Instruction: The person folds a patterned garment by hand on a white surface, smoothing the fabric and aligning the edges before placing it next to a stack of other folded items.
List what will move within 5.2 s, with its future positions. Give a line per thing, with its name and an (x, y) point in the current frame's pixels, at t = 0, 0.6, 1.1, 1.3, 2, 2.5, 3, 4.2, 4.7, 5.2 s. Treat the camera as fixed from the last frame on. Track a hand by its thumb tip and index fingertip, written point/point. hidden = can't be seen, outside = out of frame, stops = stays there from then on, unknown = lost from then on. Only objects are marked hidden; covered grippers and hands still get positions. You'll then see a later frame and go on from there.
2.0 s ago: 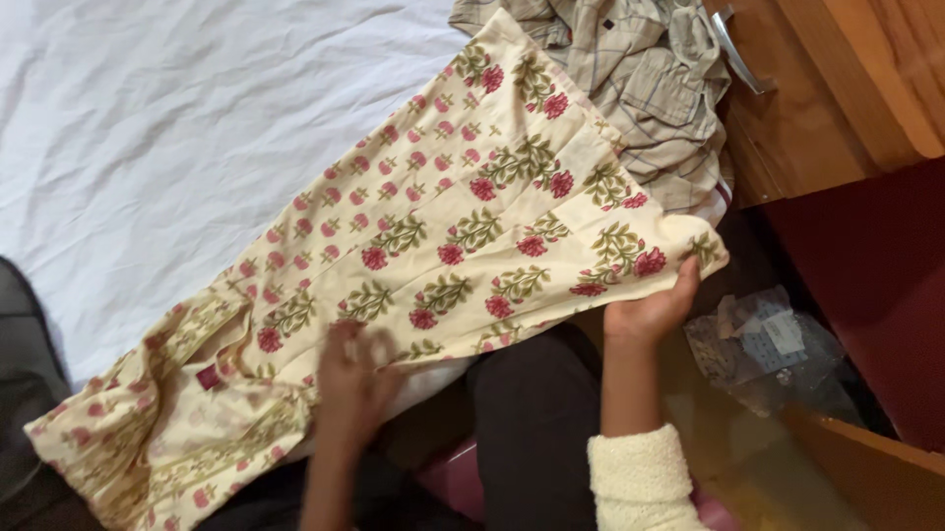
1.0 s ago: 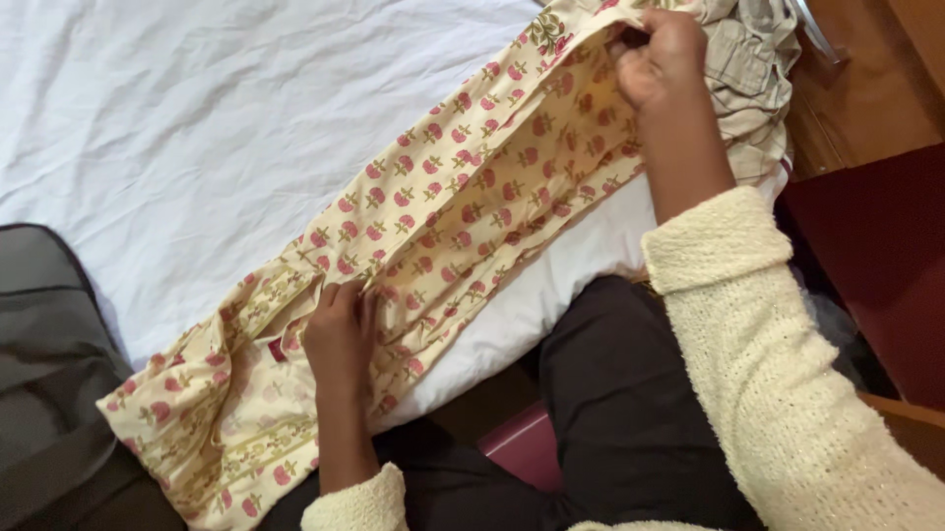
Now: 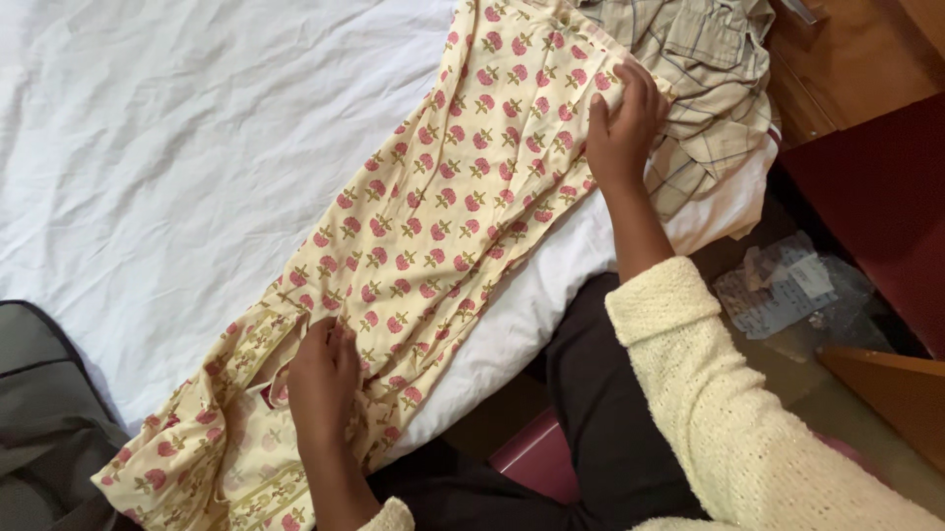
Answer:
cream garment with pink floral print: (391, 273) (384, 283) (383, 272) (382, 271) (381, 273) (375, 276) (373, 278) (378, 288) (390, 268) (395, 275)
left hand: (348, 332)/(332, 321) (369, 381)/(334, 364) (349, 335)/(329, 326) (341, 321)/(329, 309) (359, 324)/(356, 308) (373, 329)/(369, 302) (340, 320)/(326, 307) (353, 345)/(334, 349) (366, 331)/(341, 314) (449, 351)/(442, 321)
right hand: (598, 100)/(616, 70) (631, 66)/(632, 55) (589, 76)/(608, 41) (538, 94)/(556, 49) (454, 99)/(436, 92) (523, 91)/(526, 88) (457, 115)/(436, 104) (554, 171)/(566, 139) (604, 123)/(640, 79) (634, 116)/(651, 94)

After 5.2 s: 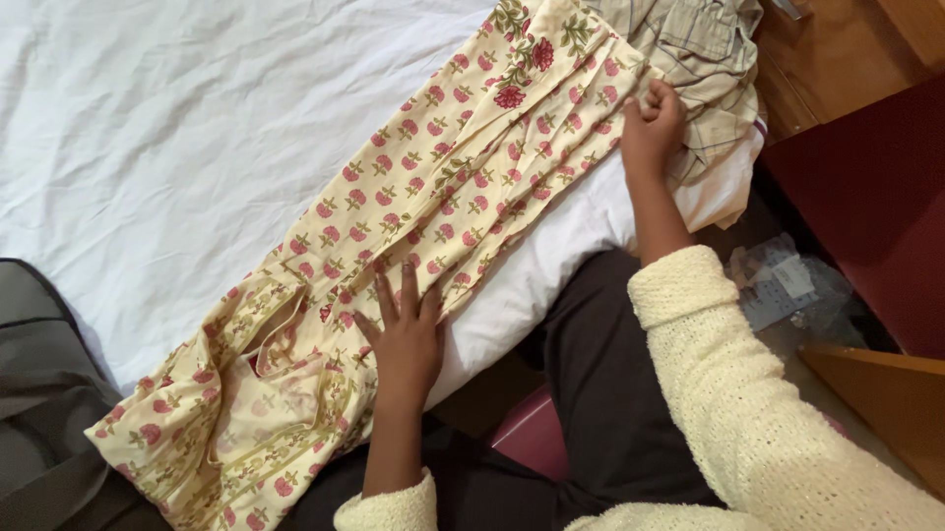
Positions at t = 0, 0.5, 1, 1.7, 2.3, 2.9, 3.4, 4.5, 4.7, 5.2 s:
cream garment with pink floral print: (391, 243) (392, 242) (385, 246) (393, 244) (385, 238) (348, 322) (334, 319) (343, 300) (325, 315) (313, 338)
left hand: (442, 317)/(436, 288) (438, 332)/(433, 288) (434, 318)/(430, 304) (437, 324)/(435, 293) (423, 330)/(412, 293) (372, 375)/(345, 338) (365, 370)/(330, 340) (282, 306)/(273, 299) (184, 347)/(192, 345) outside
right hand: (628, 101)/(645, 80) (633, 76)/(654, 69) (625, 60)/(668, 44) (621, 50)/(638, 61) (586, 56)/(588, 33) (403, 268)/(398, 232) (386, 320)/(365, 290) (386, 292)/(376, 270) (442, 200)/(436, 190) outside

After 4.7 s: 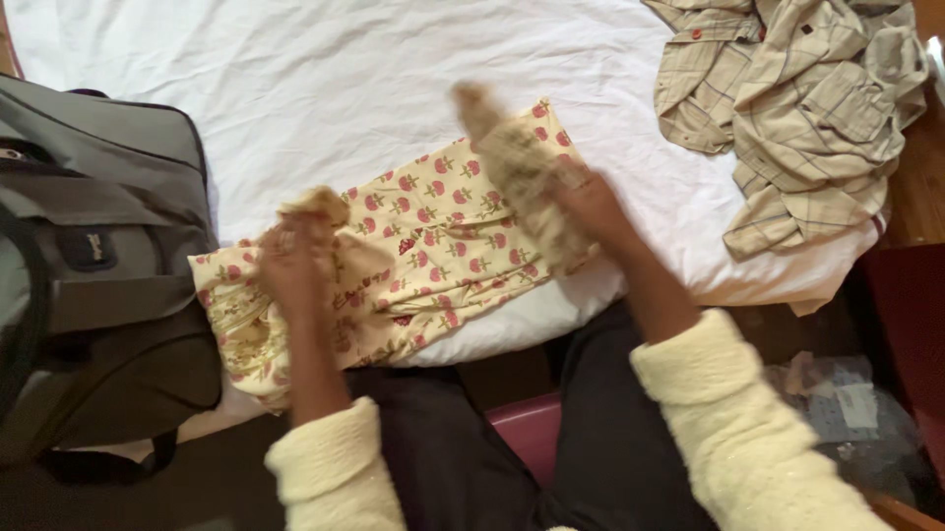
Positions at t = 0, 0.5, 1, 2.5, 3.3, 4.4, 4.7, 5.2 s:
cream garment with pink floral print: (413, 243) (413, 240) (556, 150) (522, 179) (508, 173) (508, 185) (489, 187) (502, 182)
left hand: (303, 221)/(307, 225) outside/(4, 148) (41, 130)/(69, 113) (247, 168)/(252, 162) (283, 234)/(242, 219) (249, 301)/(244, 293) (231, 306)/(213, 297) (245, 317)/(230, 308)
right hand: (549, 184)/(545, 177) (806, 15)/(811, 13) (662, 133)/(678, 121) (608, 156)/(615, 136) (572, 160)/(572, 137) (466, 285)/(450, 278) (466, 284)/(445, 280) (462, 291)/(440, 284)

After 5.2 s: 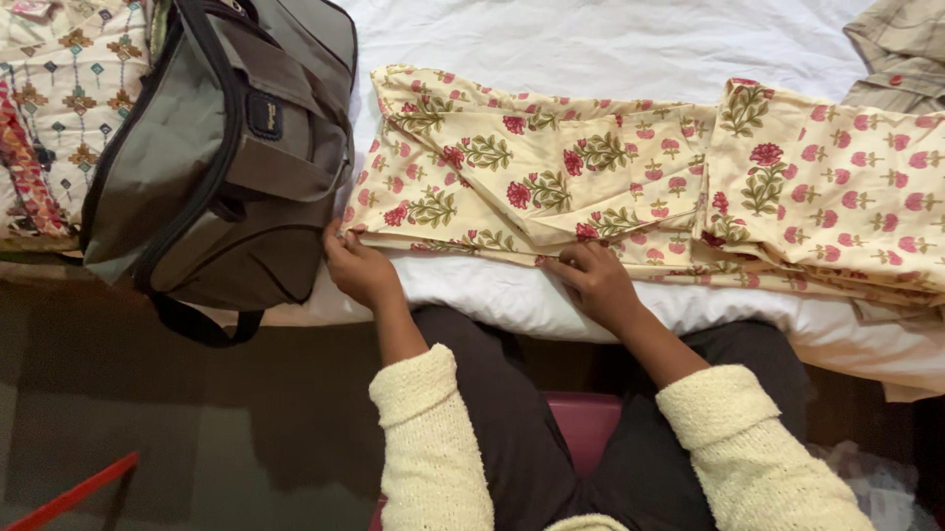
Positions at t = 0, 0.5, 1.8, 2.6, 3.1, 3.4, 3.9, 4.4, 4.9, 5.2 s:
cream garment with pink floral print: (650, 180) (670, 185) (647, 179) (662, 186) (667, 187) (642, 179) (633, 200) (636, 194) stops
left hand: (350, 236)/(340, 223) (535, 211)/(521, 173) (429, 131)/(394, 91) (516, 141)/(506, 109) (524, 145)/(513, 109) (494, 132)/(484, 103) (499, 174)/(489, 144) (526, 231)/(510, 198) (541, 248)/(535, 213) (588, 253)/(587, 232)
right hand: (561, 276)/(544, 263) (562, 281)/(548, 264) (679, 162)/(685, 133) (581, 208)/(591, 167) (582, 209)/(593, 165) (626, 232)/(639, 171) (709, 247)/(723, 182) (786, 208)/(791, 184) (857, 203)/(851, 185) (806, 203)/(813, 181)

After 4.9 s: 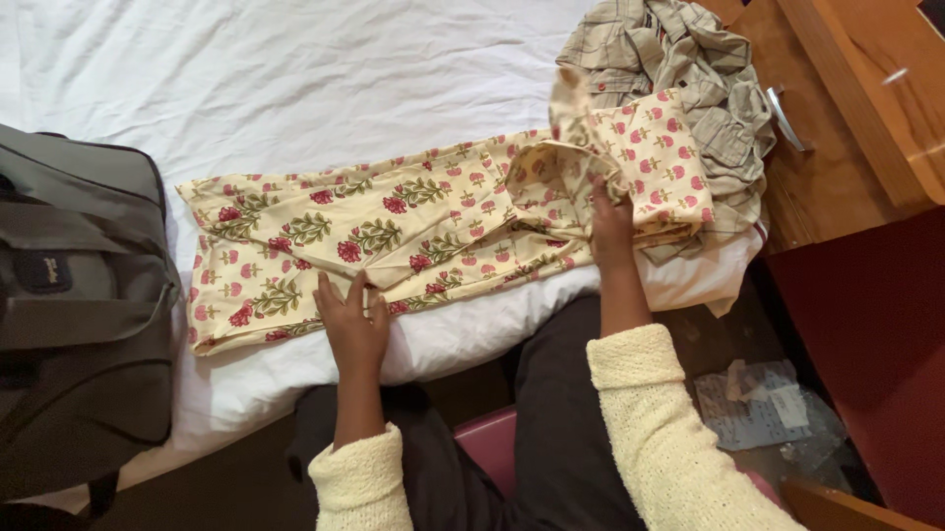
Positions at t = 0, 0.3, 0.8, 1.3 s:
left hand: (382, 298)/(364, 270) (424, 287)/(420, 270) (501, 236)/(493, 219) (495, 244)/(479, 217)
right hand: (600, 179)/(595, 167) (567, 190)/(567, 173) (515, 226)/(518, 184) (516, 226)/(515, 183)

